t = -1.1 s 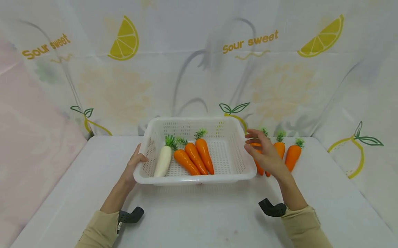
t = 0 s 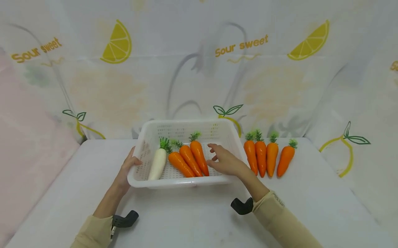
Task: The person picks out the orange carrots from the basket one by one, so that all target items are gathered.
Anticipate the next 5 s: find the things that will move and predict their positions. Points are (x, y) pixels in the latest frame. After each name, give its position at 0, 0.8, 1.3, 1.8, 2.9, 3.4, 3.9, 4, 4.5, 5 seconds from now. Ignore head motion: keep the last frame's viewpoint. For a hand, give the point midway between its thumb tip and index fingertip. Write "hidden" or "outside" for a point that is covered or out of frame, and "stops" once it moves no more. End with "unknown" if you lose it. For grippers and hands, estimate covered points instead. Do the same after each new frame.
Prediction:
orange toy carrot: (200, 156) (197, 155) (198, 155) (197, 153) (216, 142) (234, 138) (256, 137) (260, 136) (275, 137) (287, 144)
right hand: (203, 154) (195, 155) (197, 155) (196, 154) (214, 142) (233, 139) (255, 138) (260, 138) (276, 138) (289, 143)

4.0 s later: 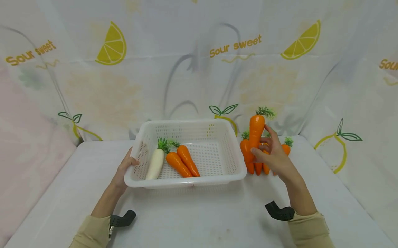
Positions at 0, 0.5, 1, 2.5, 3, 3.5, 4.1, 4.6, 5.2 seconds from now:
orange toy carrot: (255, 135) (270, 136) (282, 142) (293, 159) (289, 160) (288, 159) (288, 159) (291, 162) (291, 162)
right hand: (255, 136) (270, 137) (284, 141) (293, 160) (290, 159) (289, 159) (293, 157) (285, 149) (261, 143)

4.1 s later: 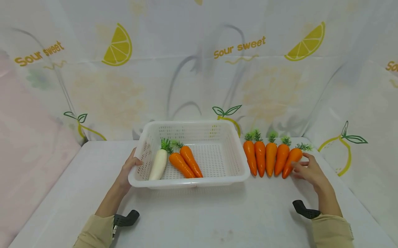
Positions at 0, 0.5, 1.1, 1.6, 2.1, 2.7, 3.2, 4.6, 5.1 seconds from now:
right hand: (296, 159) (289, 151) (264, 145) (245, 148) (217, 157) (193, 162) (188, 160) (188, 161) (190, 154)

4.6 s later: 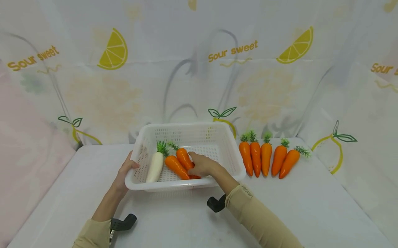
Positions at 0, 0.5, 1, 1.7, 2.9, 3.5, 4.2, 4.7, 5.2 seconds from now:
orange toy carrot: (186, 161) (188, 155) (198, 148) (219, 140) (270, 143) (294, 153) (302, 167) (301, 167) (300, 170)
right hand: (184, 163) (187, 156) (196, 147) (217, 139) (271, 141) (295, 151) (297, 165) (289, 165) (304, 165)

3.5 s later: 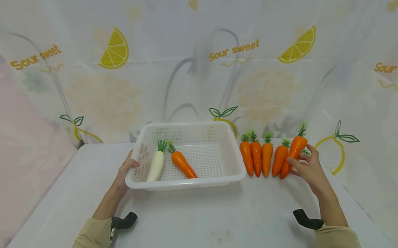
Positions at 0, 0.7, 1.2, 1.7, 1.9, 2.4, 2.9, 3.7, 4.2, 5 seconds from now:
orange toy carrot: (294, 154) (303, 167) (302, 168) (300, 170) (306, 174) stops
right hand: (296, 151) (298, 165) (290, 166) (305, 166) (307, 164) (287, 157) (269, 152) (221, 153) (191, 164) (177, 163)

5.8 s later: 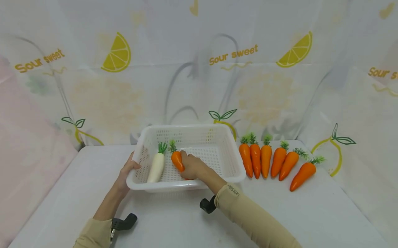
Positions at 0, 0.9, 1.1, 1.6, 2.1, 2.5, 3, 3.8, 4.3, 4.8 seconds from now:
orange toy carrot: (180, 164) (193, 151) (199, 149) (215, 147) (231, 145) (242, 145) (267, 153) (307, 174) (315, 181) (310, 180)
right hand: (178, 164) (190, 147) (197, 146) (214, 143) (231, 142) (242, 141) (270, 148) (310, 172) (320, 179) (316, 178)

